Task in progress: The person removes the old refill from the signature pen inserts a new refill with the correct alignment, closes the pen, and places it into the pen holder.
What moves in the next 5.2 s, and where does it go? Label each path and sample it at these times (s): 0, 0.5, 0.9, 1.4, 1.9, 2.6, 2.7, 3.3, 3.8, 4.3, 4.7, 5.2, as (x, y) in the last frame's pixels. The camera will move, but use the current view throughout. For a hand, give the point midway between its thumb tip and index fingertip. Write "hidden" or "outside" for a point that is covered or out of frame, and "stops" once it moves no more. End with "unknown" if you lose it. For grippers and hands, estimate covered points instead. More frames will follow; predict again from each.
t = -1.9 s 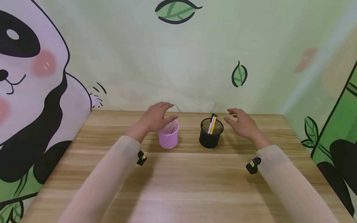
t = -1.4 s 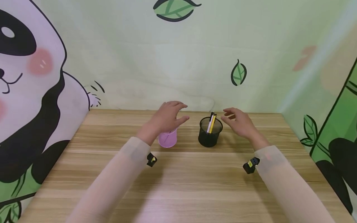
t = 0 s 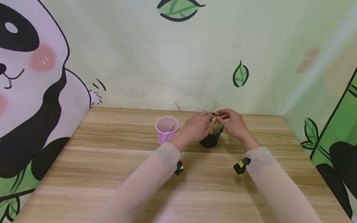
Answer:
yellow and black pen: (214, 126) (214, 126) (214, 126) (214, 123) (213, 121) (212, 121) (212, 121) (206, 119) (201, 117) (196, 121) (193, 124) (191, 125)
left hand: (209, 120) (209, 122) (209, 122) (210, 121) (210, 120) (208, 117) (207, 117) (202, 117) (198, 115) (191, 119) (187, 123) (183, 124)
right hand: (212, 115) (212, 115) (211, 116) (211, 113) (210, 110) (205, 109) (204, 109) (203, 114) (202, 121) (202, 123) stops

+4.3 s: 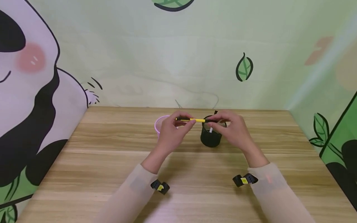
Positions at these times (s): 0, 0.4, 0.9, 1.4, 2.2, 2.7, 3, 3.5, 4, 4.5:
yellow and black pen: (197, 120) (194, 124) stops
left hand: (191, 119) (187, 123) (183, 124) (182, 126) (181, 124) stops

